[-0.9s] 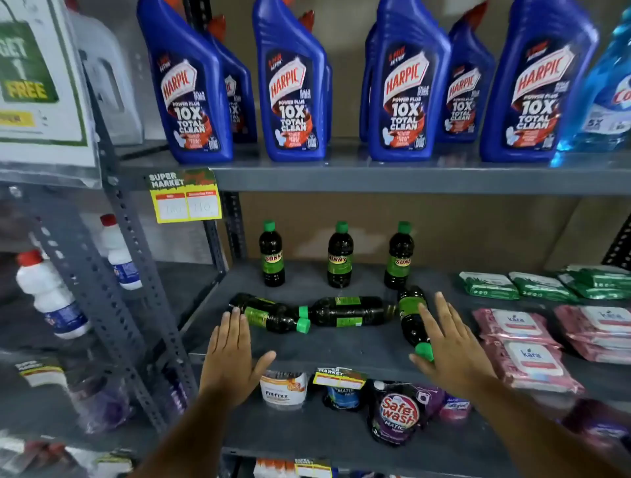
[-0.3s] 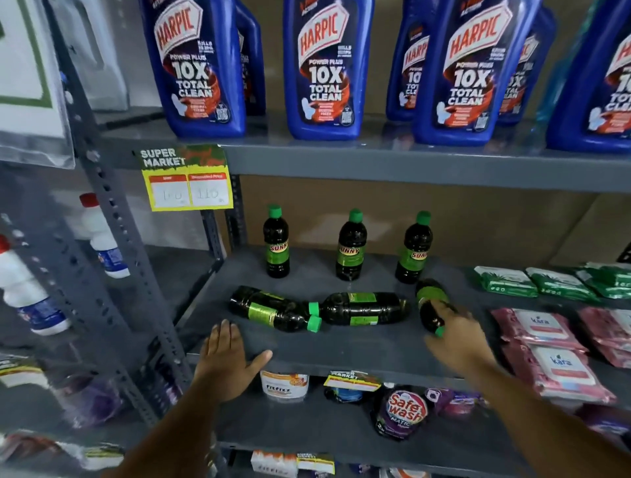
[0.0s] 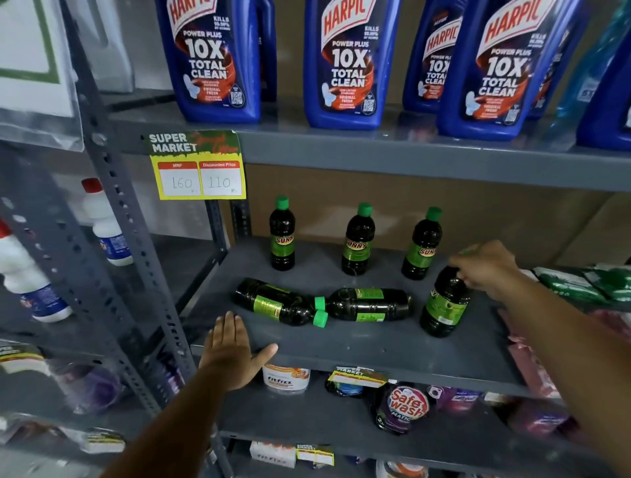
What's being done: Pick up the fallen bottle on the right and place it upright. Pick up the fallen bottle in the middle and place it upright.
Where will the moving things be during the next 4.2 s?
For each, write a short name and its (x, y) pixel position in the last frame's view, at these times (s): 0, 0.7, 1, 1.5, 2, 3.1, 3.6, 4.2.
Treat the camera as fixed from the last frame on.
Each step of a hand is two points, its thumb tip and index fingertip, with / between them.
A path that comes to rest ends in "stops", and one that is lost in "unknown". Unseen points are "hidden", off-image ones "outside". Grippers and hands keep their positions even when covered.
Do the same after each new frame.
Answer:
dark Sunny bottle with green cap: (367, 305) (367, 305) (367, 305) (367, 305) (360, 304) (372, 285) (371, 285) (367, 282)
left hand: (274, 344)/(232, 314) (272, 342)/(235, 313) (273, 343)/(234, 313) (274, 345)/(234, 314) (275, 345)/(236, 313) (275, 345)/(236, 313) (275, 345)/(237, 313) (248, 328)/(223, 305)
right hand: (451, 261)/(453, 266) (434, 274)/(455, 246) (434, 275)/(459, 258) (435, 297)/(448, 274) (372, 325)/(356, 288) (359, 301)/(385, 277) (353, 309)/(385, 279) (314, 323)/(314, 298)

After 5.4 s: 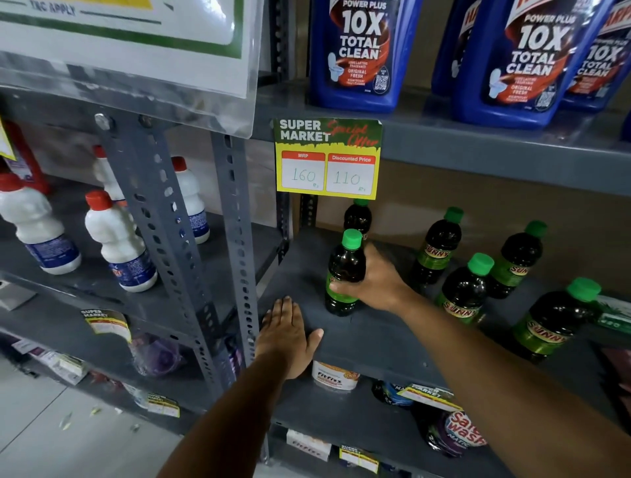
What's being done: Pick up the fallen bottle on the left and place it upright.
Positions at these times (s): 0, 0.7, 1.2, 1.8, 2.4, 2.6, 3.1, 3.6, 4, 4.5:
dark Sunny bottle with green cap: (552, 322) (552, 322) (552, 322) (552, 322) (552, 322) (552, 325) (560, 352) stops
dark Sunny bottle with green cap: (462, 295) (462, 295) (462, 295) (458, 318) (452, 329) stops
dark Sunny bottle with green cap: (345, 275) (342, 299) (337, 306) stops
right hand: (331, 286)/(347, 252) (341, 329)/(348, 294) (405, 326)/(450, 320) (427, 349)/(458, 324) (514, 332)/(571, 337) (508, 347)/(541, 338) (518, 379)/(543, 362) (463, 398)/(508, 359) (430, 368)/(456, 337) (329, 346)/(347, 306)

